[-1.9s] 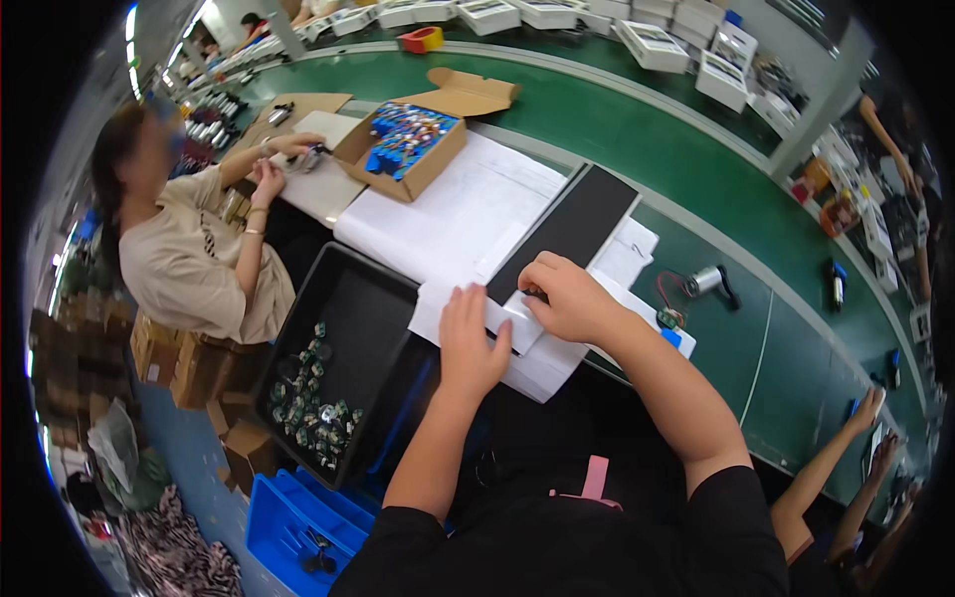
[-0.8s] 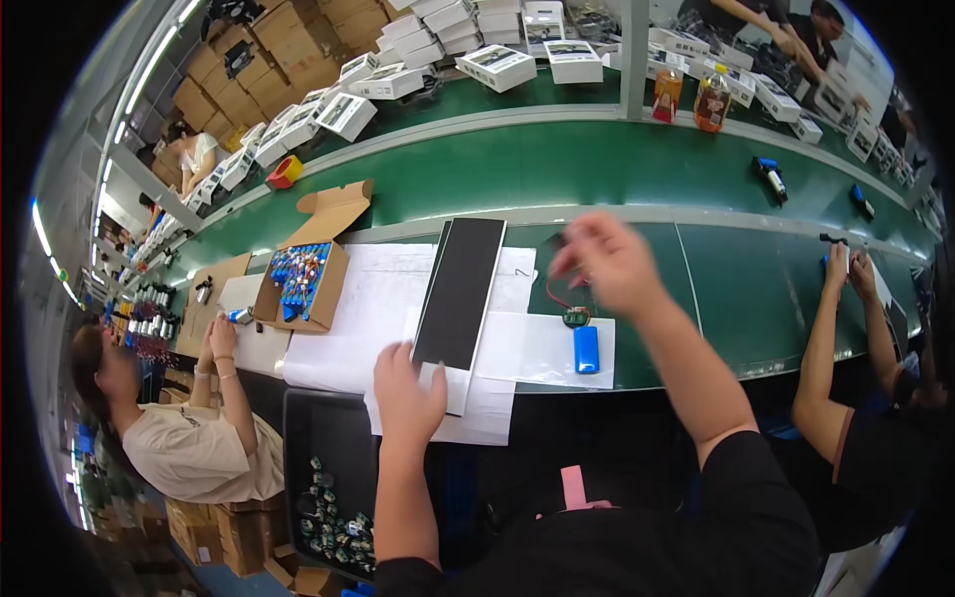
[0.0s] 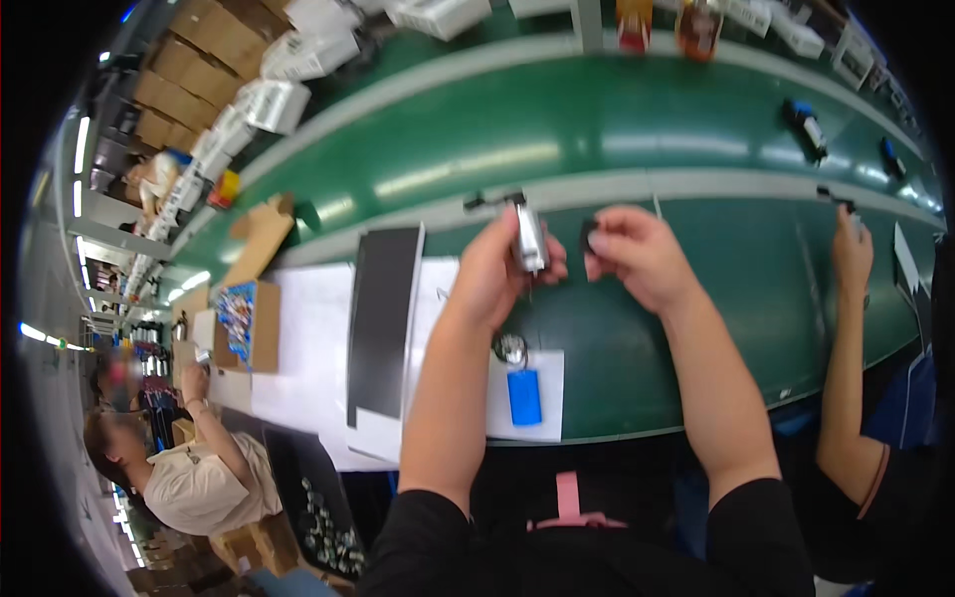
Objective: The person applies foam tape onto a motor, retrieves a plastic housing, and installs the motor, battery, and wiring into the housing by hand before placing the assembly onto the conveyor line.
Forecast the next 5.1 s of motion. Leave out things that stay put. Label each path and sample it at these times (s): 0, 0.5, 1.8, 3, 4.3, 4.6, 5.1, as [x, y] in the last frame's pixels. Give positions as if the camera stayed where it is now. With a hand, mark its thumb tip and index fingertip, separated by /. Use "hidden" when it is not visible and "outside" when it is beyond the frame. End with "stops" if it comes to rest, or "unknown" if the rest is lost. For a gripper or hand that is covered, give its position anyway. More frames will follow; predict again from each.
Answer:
small black foam tape piece: [588, 236] [571, 249] [567, 248] [536, 232] hidden hidden hidden
silver motor with black crank arm: [530, 239] [545, 251] [556, 254] [531, 249] hidden hidden hidden
left hand: [502, 206]/[545, 223] [513, 216]/[562, 234] [519, 226]/[553, 218] [508, 210]/[522, 211] outside outside outside
right hand: [598, 238]/[589, 227] [579, 246]/[576, 208] [579, 251]/[574, 228] [533, 289]/[549, 221] [571, 187]/[586, 159] [524, 225]/[541, 185] [540, 176]/[570, 125]

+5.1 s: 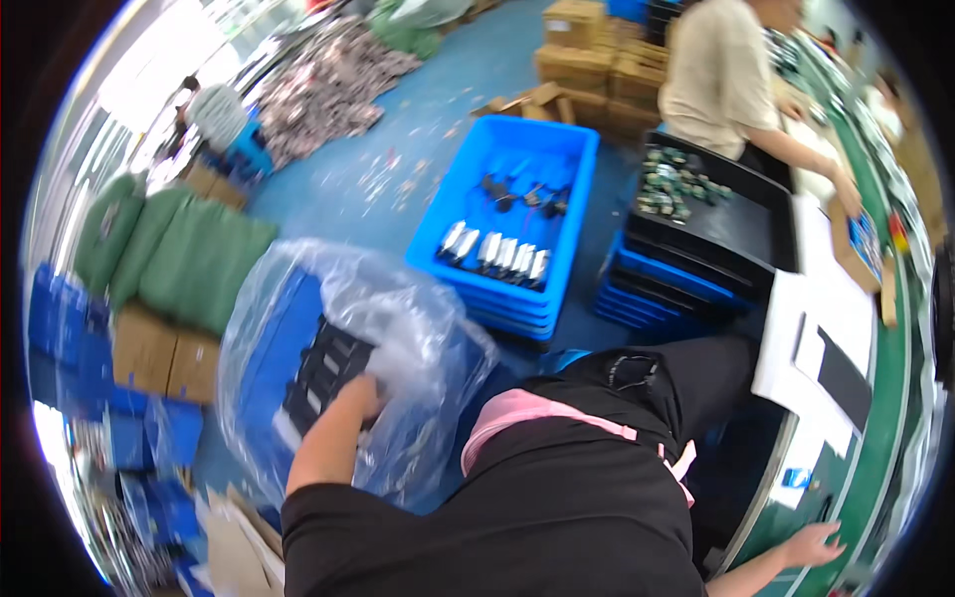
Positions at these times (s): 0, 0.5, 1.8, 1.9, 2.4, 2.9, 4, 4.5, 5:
silver motor with black crank arm: hidden hidden [811, 538] [810, 537] [812, 532] hidden [815, 518] [794, 542] [815, 533]
black plastic housing shell: hidden hidden hidden hidden [775, 278] [832, 517] [844, 478] [838, 490] [822, 514]
left hand: [391, 393]/[377, 383] [399, 357]/[392, 358] [473, 232]/[468, 248] [467, 212]/[464, 229] [826, 248]/[791, 250] [854, 496]/[836, 514] [858, 455]/[851, 478] [841, 491]/[840, 488] [816, 516]/[818, 522]
right hand: [840, 520]/[842, 544] [828, 525]/[834, 540] [823, 528]/[828, 538] [820, 528]/[825, 539] [816, 535]/[824, 530] [843, 549]/[854, 536] [811, 514]/[820, 515] [815, 558]/[811, 558] [821, 571]/[825, 564]

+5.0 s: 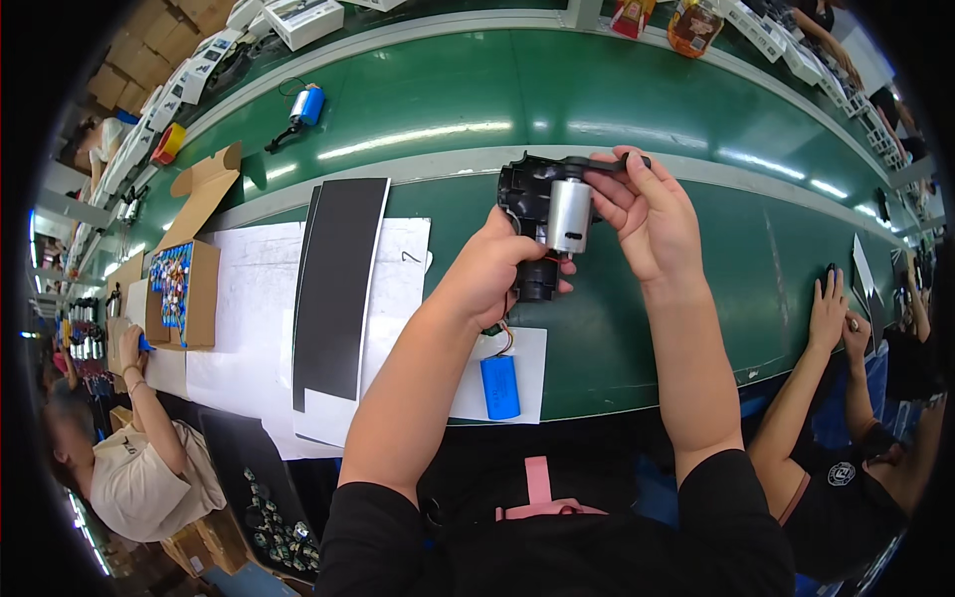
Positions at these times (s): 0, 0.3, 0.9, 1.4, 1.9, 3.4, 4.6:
silver motor with black crank arm: [569, 215] [590, 196] [570, 244] [586, 203] [552, 227] [526, 252] [491, 230]
black plastic housing shell: [533, 216] [552, 227] [500, 186] [543, 206] [533, 186] [523, 198] [482, 189]
left hand: [542, 243]/[547, 203] [578, 280]/[561, 219] [533, 227]/[503, 182] [580, 268]/[541, 191] [518, 205]/[544, 192] [523, 210]/[540, 209] [500, 201]/[460, 246]
right hand: [635, 155]/[618, 149] [658, 156]/[635, 149] [646, 166]/[624, 155] [667, 158]/[647, 151] [630, 164]/[609, 156] [591, 171]/[592, 149] [561, 291]/[583, 275]

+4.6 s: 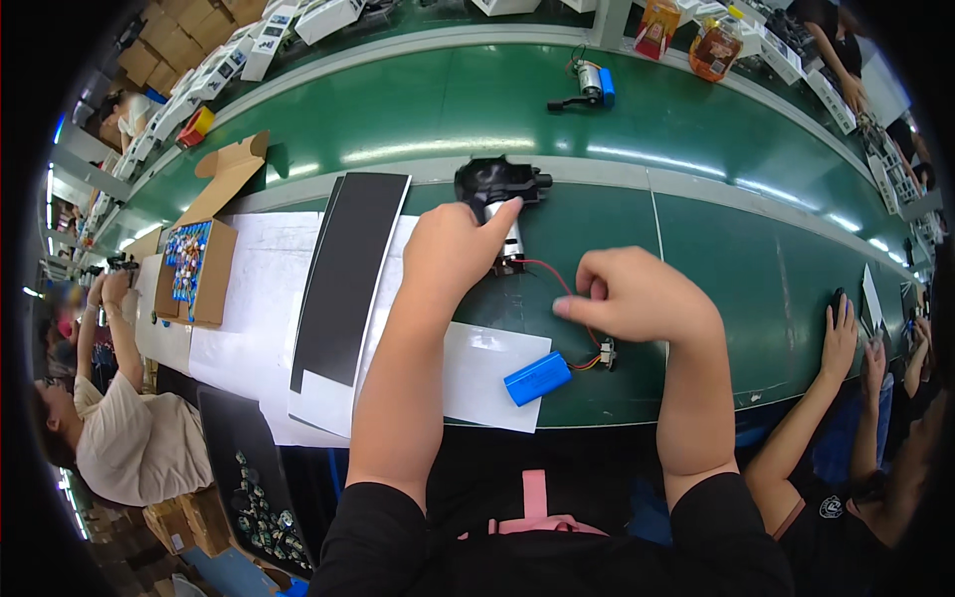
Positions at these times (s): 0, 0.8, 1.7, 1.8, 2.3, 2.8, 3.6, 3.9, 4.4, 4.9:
silver motor with black crank arm: [506, 233] [542, 283] stops
blue battery pack: [537, 379] [468, 348] [534, 123] [527, 115] [515, 158] [499, 179] [578, 198] [568, 198] [557, 207] [557, 216]
round circuit board with black cap: [607, 354] [566, 359] [476, 178] [479, 167] [458, 194] [458, 204] [524, 232] [509, 214] [482, 226] [508, 225]
black plastic housing shell: [500, 193] [545, 241] stops
left hand: [516, 206]/[474, 248] [457, 350]/[456, 320] [497, 203]/[458, 151] [487, 187]/[462, 145] [450, 194]/[446, 192] [457, 204]/[453, 193] [521, 237]/[515, 217] [512, 225]/[506, 192] [493, 230]/[491, 213] [507, 238]/[504, 210]
right hand: [570, 298]/[593, 285] [551, 322]/[536, 283] [521, 124]/[515, 135] [517, 124]/[513, 131] [507, 164]/[515, 138] [502, 189]/[494, 166] [588, 202]/[579, 181] [585, 201]/[576, 182] [566, 216]/[563, 190] [570, 223]/[565, 203]

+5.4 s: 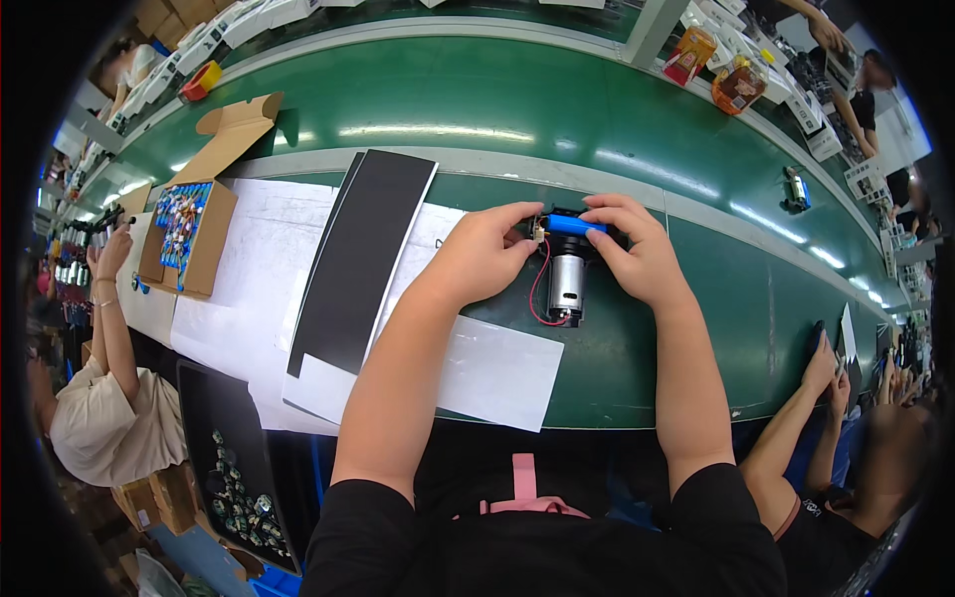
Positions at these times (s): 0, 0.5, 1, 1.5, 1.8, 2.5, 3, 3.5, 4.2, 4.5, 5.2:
silver motor with black crank arm: [566, 284] [566, 284] [566, 284] [566, 284] [566, 284] [582, 327] [582, 326] [583, 327] [579, 329] [579, 331] [591, 338]
blue battery pack: [576, 225] [584, 226] [592, 227] [599, 228] [591, 242] [541, 277] stops
round circuit board with black cap: [536, 230] [547, 240] [555, 236] [562, 233] [551, 245] [519, 321] [523, 324] [526, 321] [524, 319] [525, 321] [530, 326]
black plastic housing shell: [567, 246] [567, 246] [567, 246] [567, 246] [567, 246] [560, 300] [560, 299] [560, 297] [560, 297] [561, 299] [564, 304]
left hand: [532, 244]/[538, 208] [556, 256]/[556, 197] [511, 197]/[524, 180] [575, 239]/[569, 220] [555, 252]/[556, 234] [526, 316]/[517, 311] [529, 323]/[527, 312] [531, 326]/[520, 299] [538, 319]/[521, 291] [538, 326]/[523, 291] [535, 328]/[533, 310]
right hand: [595, 235]/[586, 214] [563, 254]/[563, 225] [576, 254]/[572, 222] [609, 231]/[594, 191] [569, 343]/[591, 308] [569, 343]/[578, 337] [570, 343]/[579, 341] [583, 341]/[591, 341] [587, 339]/[594, 341] [585, 339]/[593, 341] [596, 356]/[605, 354]

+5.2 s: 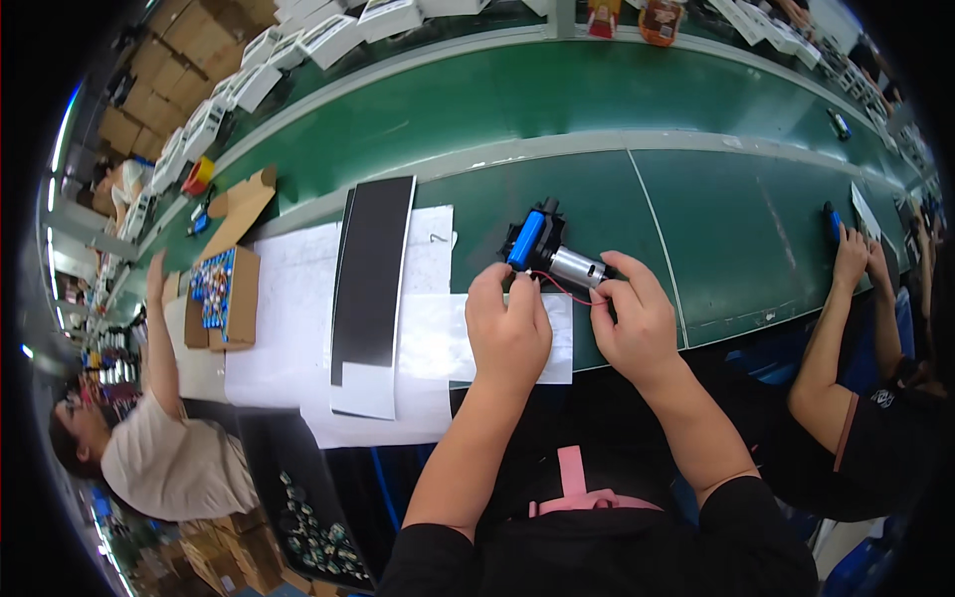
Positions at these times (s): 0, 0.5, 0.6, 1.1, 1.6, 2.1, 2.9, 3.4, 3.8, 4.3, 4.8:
left hand: [534, 285]/[524, 267] [568, 332]/[561, 283] [566, 338]/[560, 289] [571, 338]/[563, 285] [572, 340]/[556, 284] [574, 333]/[561, 277] [583, 327]/[565, 276] stops
right hand: [600, 294]/[605, 288] [609, 293]/[609, 283] [610, 294]/[610, 285] [610, 294]/[615, 290] [605, 299]/[610, 290] [613, 290]/[617, 282] [601, 286]/[608, 280] [595, 279]/[606, 278] [595, 279]/[608, 278] [592, 280]/[607, 281] [584, 265]/[608, 260]

